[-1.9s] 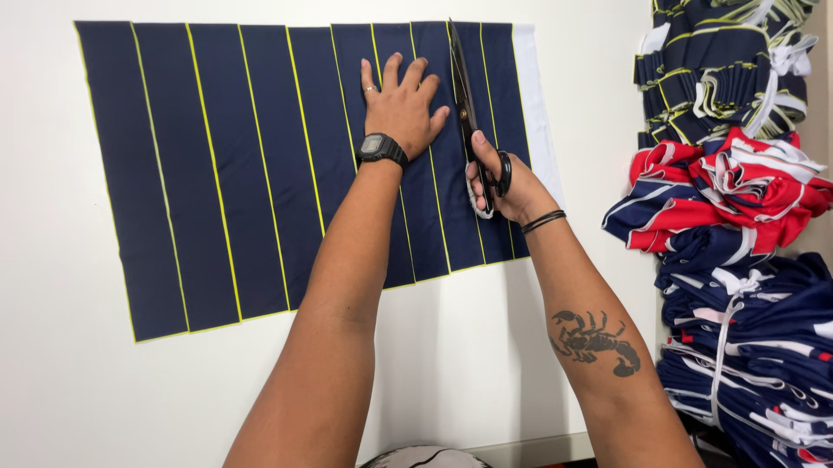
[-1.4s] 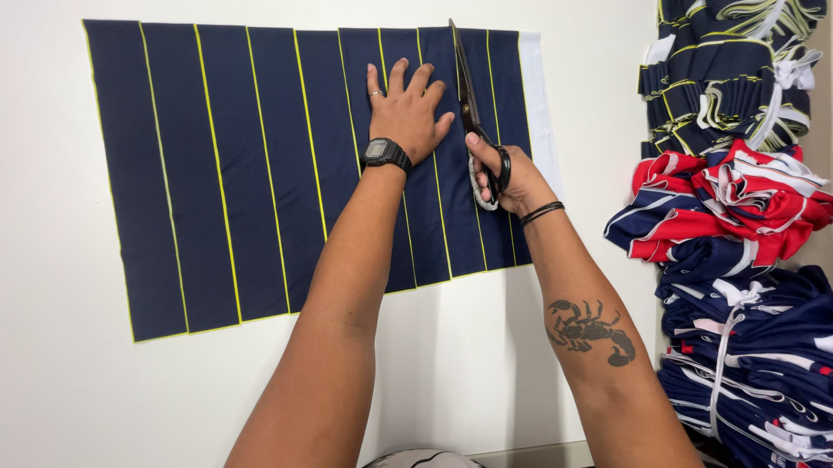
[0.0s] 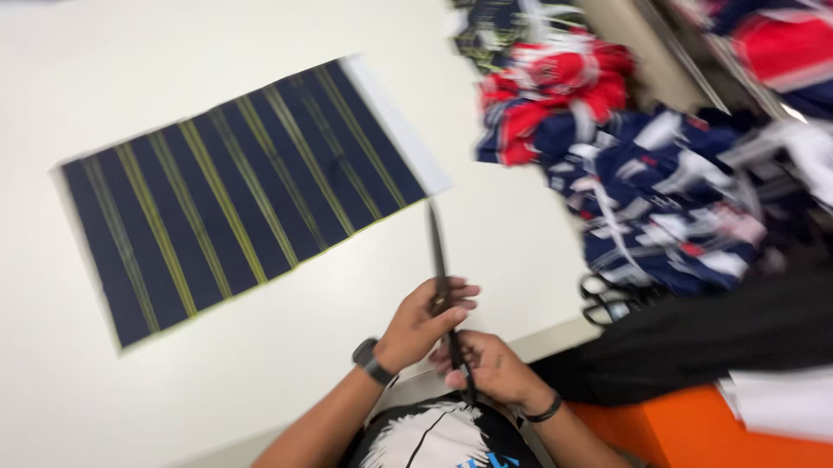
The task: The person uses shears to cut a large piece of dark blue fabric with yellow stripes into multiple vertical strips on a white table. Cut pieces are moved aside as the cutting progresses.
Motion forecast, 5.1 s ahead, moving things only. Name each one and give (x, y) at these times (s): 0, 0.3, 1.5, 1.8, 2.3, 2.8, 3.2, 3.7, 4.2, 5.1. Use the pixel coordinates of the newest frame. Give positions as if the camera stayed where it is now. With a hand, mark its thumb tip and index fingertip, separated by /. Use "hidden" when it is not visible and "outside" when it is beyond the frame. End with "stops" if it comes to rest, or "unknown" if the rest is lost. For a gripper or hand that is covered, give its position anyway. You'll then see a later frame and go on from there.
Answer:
large black-handled shears: (444, 302) (441, 262) (422, 242) (421, 243) (422, 245) (414, 234) (411, 234) (410, 232) (403, 220) (389, 200)
left hand: (460, 311)/(464, 282) (427, 251)/(421, 251) (378, 223)/(375, 211) stops
right hand: (447, 375)/(438, 350) (459, 314)/(464, 312) (439, 267)/(445, 288) (440, 266)/(446, 289) (436, 275)/(449, 292) (430, 256)/(440, 282) (427, 257)/(438, 279) (426, 254)/(435, 278) (412, 243)/(427, 262) (402, 215)/(414, 241)

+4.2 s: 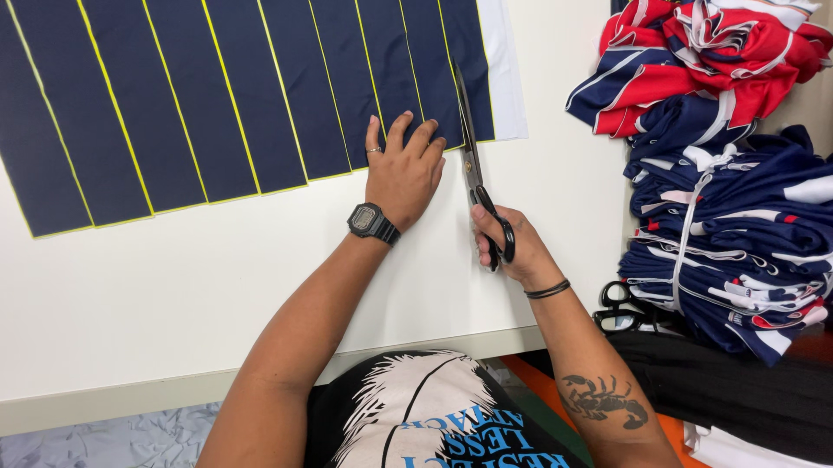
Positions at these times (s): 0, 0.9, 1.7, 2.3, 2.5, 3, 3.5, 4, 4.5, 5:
large black-handled shears: (472, 170) (469, 139) (469, 138) (464, 106) (462, 105) (460, 71) (459, 61) (454, 38) (454, 32) (450, 7)
left hand: (439, 161)/(440, 142) (440, 160)/(440, 142) (447, 139)/(444, 121) (436, 90)/(425, 67) (437, 90)/(427, 66) (438, 91)/(427, 69) (438, 91)/(427, 69) (438, 91)/(426, 69) (433, 24)/outside (424, 7)/outside
right hand: (474, 206)/(478, 232) (480, 168)/(474, 202) (477, 167)/(474, 200) (470, 137)/(470, 173) (461, 142)/(471, 174) (470, 95)/(466, 142) (468, 85)/(466, 133) (462, 54)/(463, 104) (466, 47)/(462, 101) (460, 14)/(458, 73)

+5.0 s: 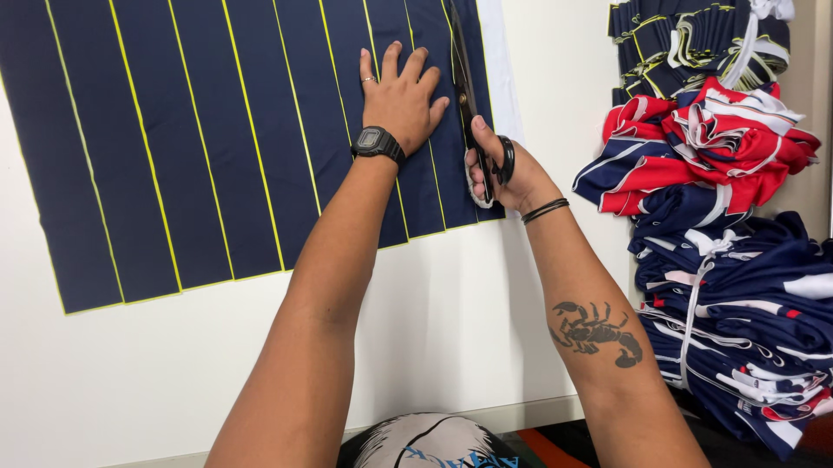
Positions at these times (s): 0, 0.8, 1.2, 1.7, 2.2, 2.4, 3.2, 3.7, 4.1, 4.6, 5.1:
large black-handled shears: (469, 107) (464, 85) (463, 77) (462, 59) (461, 52) (511, 105) (524, 292) (519, 281) (518, 278) (515, 260) (512, 259)
left hand: (444, 99)/(434, 73) (444, 102)/(434, 74) (444, 102)/(433, 75) (444, 103)/(433, 76) (445, 102)/(434, 74) (444, 102)/(434, 73) (483, 221)/(482, 216) stops
right hand: (478, 114)/(474, 161) (472, 93)/(471, 140) (463, 93)/(471, 132) (470, 62)/(470, 112) (464, 61)/(467, 103) (533, 155)/(504, 183) (539, 334)/(522, 351) (532, 320)/(521, 341) (526, 317)/(519, 340) (523, 298)/(515, 321) (515, 296)/(516, 321)

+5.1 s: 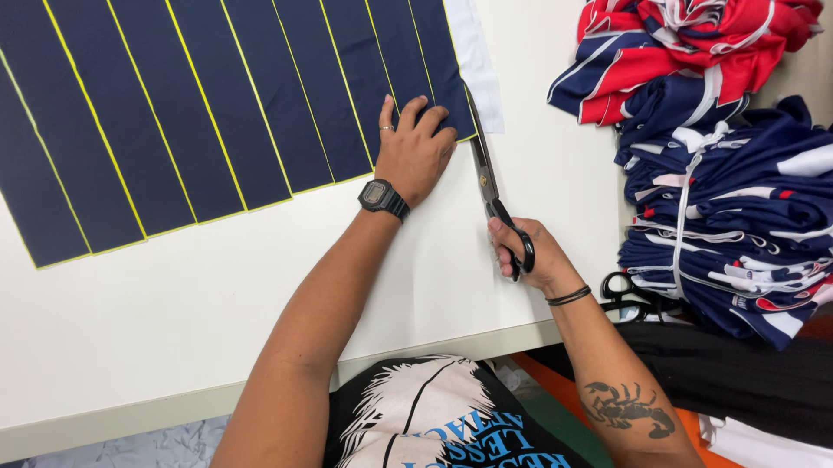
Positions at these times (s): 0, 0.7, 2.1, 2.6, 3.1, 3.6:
large black-handled shears: (485, 181) (479, 151) (470, 104) (469, 90) (466, 78) (461, 56)
left hand: (451, 144)/(451, 137) (450, 146)/(450, 137) (450, 145)/(449, 140) (445, 74)/(437, 58) (441, 76)/(432, 62) (441, 79)/(433, 64)
right hand: (491, 217)/(497, 245) (482, 190)/(489, 215) (473, 132)/(479, 168) (482, 111)/(477, 156) (470, 104)/(475, 143) (474, 71)/(472, 123)

